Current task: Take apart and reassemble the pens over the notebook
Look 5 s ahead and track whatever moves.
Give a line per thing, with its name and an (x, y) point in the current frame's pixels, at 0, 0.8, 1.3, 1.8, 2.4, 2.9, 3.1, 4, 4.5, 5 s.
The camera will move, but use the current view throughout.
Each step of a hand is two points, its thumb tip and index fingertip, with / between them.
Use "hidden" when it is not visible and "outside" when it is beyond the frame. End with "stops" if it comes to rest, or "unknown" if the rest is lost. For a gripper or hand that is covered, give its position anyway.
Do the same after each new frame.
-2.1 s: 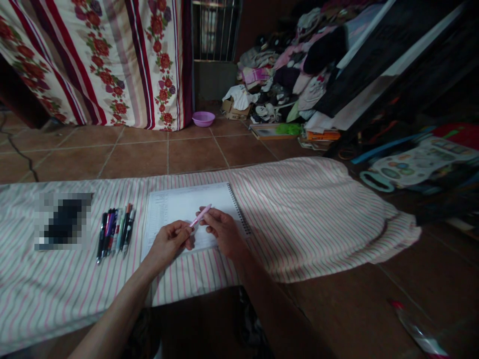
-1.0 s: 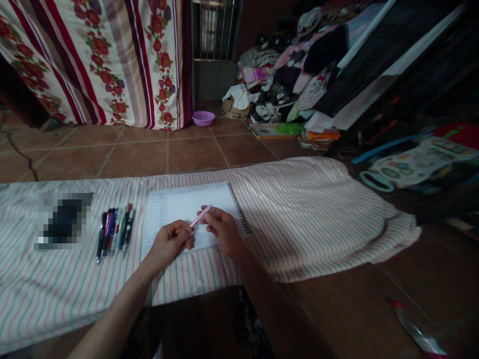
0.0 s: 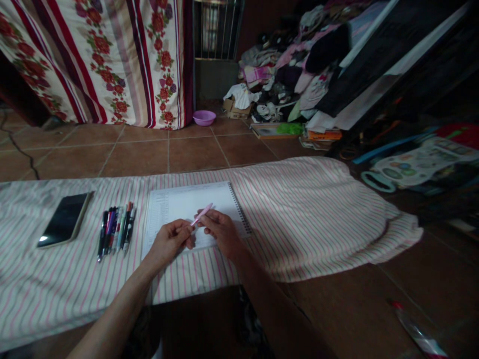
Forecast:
left hand: (196, 227)/(194, 234) (197, 228)/(195, 237) (196, 227)/(194, 235) (196, 227)/(195, 234) (197, 227)/(196, 235) (186, 217)/(197, 224) (187, 222)/(197, 220) (195, 230)/(198, 222) (195, 238)/(201, 226) (189, 244)/(198, 237)
right hand: (201, 216)/(198, 215) (203, 214)/(201, 215) (206, 212)/(204, 211) (202, 216)/(200, 215) (200, 217)/(198, 217) (207, 211)/(206, 212) (213, 207)/(212, 207) (210, 207)/(208, 210) (212, 209)/(209, 209) (200, 220)/(192, 212)

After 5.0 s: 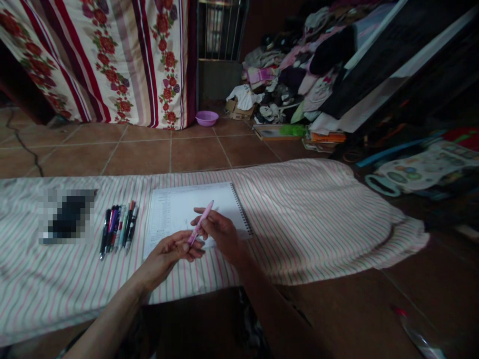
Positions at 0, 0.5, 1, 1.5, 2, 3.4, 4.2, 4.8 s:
left hand: (191, 244)/(200, 237) (194, 245)/(201, 245) (195, 247)/(203, 247) (196, 247)/(204, 238) (196, 244)/(203, 238) (193, 238)/(198, 240) (197, 236)/(202, 239) (198, 237)/(199, 249)
right hand: (202, 220)/(194, 212) (196, 228)/(187, 218) (196, 228)/(188, 217) (200, 218)/(196, 212) (203, 216)/(202, 213) (206, 217)/(202, 214) (208, 213)/(202, 208) (205, 218)/(202, 214)

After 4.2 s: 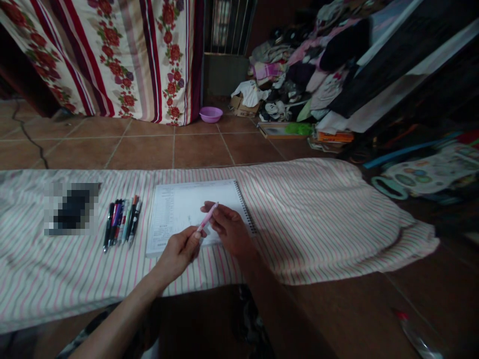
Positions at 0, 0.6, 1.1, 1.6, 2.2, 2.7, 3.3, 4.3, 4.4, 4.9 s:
left hand: (200, 233)/(206, 236) (202, 234)/(203, 245) (200, 231)/(202, 232) (204, 231)/(206, 238) (205, 229)/(204, 238) (204, 232)/(203, 241) unknown
right hand: (213, 210)/(207, 205) (210, 215)/(206, 211) (204, 214)/(206, 213) (210, 213)/(206, 208) (208, 214)/(204, 207) (208, 213)/(204, 212) (205, 215)/(204, 216) (207, 213)/(207, 215) (205, 214)/(209, 218) (209, 212)/(209, 212)

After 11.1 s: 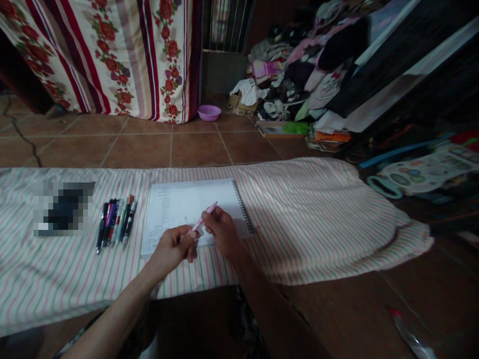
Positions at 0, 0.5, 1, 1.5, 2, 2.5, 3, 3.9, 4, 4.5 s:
right hand: (202, 213)/(206, 218) (202, 214)/(204, 218) (205, 212)/(203, 211) (203, 213)/(199, 209) (207, 211)/(200, 207) (205, 211)/(206, 217) (203, 213)/(206, 218) (206, 211)/(201, 209) (205, 212)/(203, 212) (209, 209)/(203, 207)

